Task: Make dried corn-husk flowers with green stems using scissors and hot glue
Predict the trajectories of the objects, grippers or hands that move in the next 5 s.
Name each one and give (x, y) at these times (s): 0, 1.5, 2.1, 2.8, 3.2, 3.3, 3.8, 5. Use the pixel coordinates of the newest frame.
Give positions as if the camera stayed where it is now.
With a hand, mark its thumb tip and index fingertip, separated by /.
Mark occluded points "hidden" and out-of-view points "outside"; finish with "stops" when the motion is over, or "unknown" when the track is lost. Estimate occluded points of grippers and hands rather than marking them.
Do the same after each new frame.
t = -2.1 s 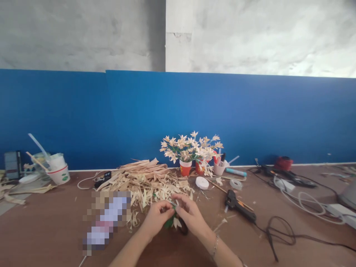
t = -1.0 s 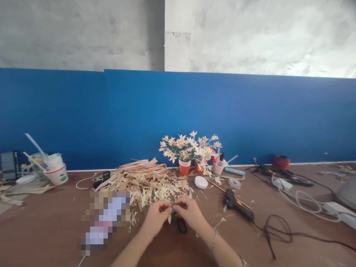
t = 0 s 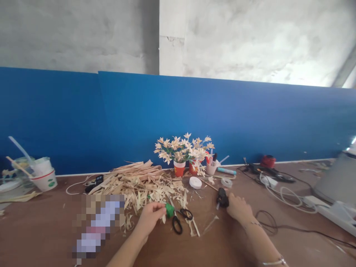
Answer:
black hot glue gun: (225, 200) (181, 211) (181, 209) (181, 211) (180, 209) (180, 210) (181, 209) hidden
right hand: (232, 205)/(229, 199) (182, 214)/(184, 216) stops

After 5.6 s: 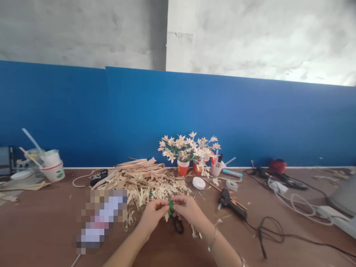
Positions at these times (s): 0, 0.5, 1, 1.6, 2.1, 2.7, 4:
corn-husk flower sprig with green stem: (170, 208) (170, 209) (169, 209) (169, 209) (168, 207) (171, 212) (164, 205)
black-handled scissors: (177, 222) (177, 222) (177, 222) (177, 222) (177, 222) (177, 222) (177, 212)
left hand: (170, 206)/(171, 207) (167, 207)/(171, 205) (166, 208)/(168, 208) (165, 209)/(166, 209) (166, 207)/(167, 211) (168, 208)/(173, 208) (163, 200)/(163, 199)
right hand: (171, 206)/(169, 200) (170, 206)/(171, 208) (170, 207)/(170, 208) (169, 208)/(169, 208) (169, 205)/(170, 209) (170, 205)/(172, 209) (185, 219)/(182, 210)

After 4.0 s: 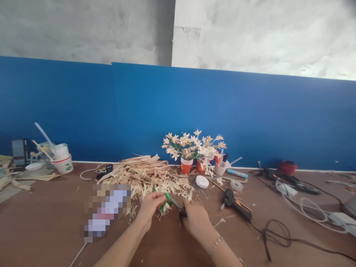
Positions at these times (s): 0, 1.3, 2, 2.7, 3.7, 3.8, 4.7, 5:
black-handled scissors: (180, 210) (187, 214) (179, 213) stops
left hand: (166, 197)/(166, 197) (161, 195)/(160, 190) (166, 197)/(166, 189) (167, 200)/(163, 202) (165, 198)/(162, 202) (165, 198)/(162, 202) (166, 199)/(164, 200) (166, 200)/(165, 202)
right hand: (187, 218)/(185, 208) (181, 220)/(181, 214) (175, 220)/(172, 213) (176, 217)/(173, 216) (175, 218)/(173, 218) (174, 218)/(173, 219) (170, 220)/(171, 216) (171, 219)/(171, 216)

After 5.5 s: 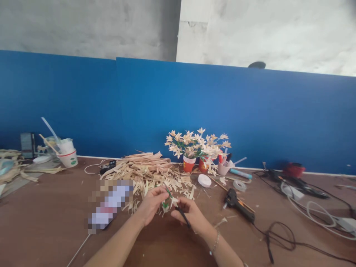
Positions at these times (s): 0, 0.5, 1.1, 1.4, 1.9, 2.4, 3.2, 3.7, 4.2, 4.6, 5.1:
black-handled scissors: (180, 211) (178, 211) (180, 212) (180, 212) (179, 211) (178, 209) (179, 208) (183, 205) (181, 209) (181, 214) (186, 217)
left hand: (169, 194)/(166, 197) (170, 197)/(167, 199) (169, 197)/(167, 198) (168, 197)/(166, 198) (168, 198)/(168, 196) (169, 199)/(168, 197) (171, 202)/(170, 197) (166, 195)/(164, 194) (169, 194)/(170, 195) (172, 197)/(167, 201) (176, 206)/(170, 209)
right hand: (171, 215)/(174, 210) (171, 215)/(174, 209) (172, 217)/(176, 208) (173, 215)/(177, 210) (174, 214)/(178, 210) (174, 215)/(177, 209) (180, 214)/(176, 208) (181, 208)/(182, 198) (178, 217)/(181, 206) (179, 229)/(180, 205) (178, 205)/(171, 202)

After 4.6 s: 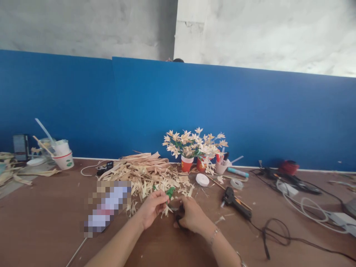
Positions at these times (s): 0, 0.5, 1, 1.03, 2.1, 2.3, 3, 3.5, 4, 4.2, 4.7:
single corn-husk flower: hidden hidden hidden hidden (211, 173) (211, 173) (212, 175) (211, 172) (203, 172) (189, 177) (174, 194)
left hand: (170, 197)/(165, 201) (174, 206)/(168, 209) (171, 198)/(173, 205) (171, 198)/(173, 205) (171, 198)/(172, 205) (171, 199)/(172, 205) (172, 199)/(173, 205) (171, 199)/(173, 205) (169, 199)/(171, 199) (170, 195)/(171, 195) (169, 192)/(167, 195)
right hand: (177, 228)/(178, 204) (176, 205)/(169, 202) (203, 180)/(200, 180) (204, 179)/(201, 179) (209, 186)/(207, 182) (214, 187)/(209, 181) (213, 184)/(209, 182) (216, 184)/(212, 178) (208, 183)/(203, 178) (188, 192)/(182, 188) (174, 207)/(167, 206)

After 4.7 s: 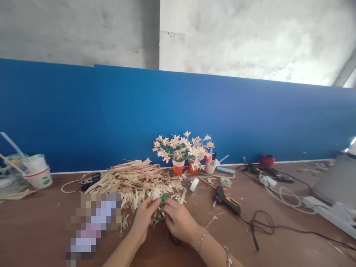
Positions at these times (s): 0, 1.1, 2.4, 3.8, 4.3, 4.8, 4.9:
black hot glue gun: (224, 200) (224, 200) (226, 191) (178, 203) stops
single corn-husk flower: (167, 200) (181, 199) (181, 201) hidden hidden hidden hidden
right hand: (168, 213)/(161, 214) (189, 198)/(184, 197) (226, 196)/(226, 190) (177, 206)/(178, 208) (179, 208)/(179, 209) stops

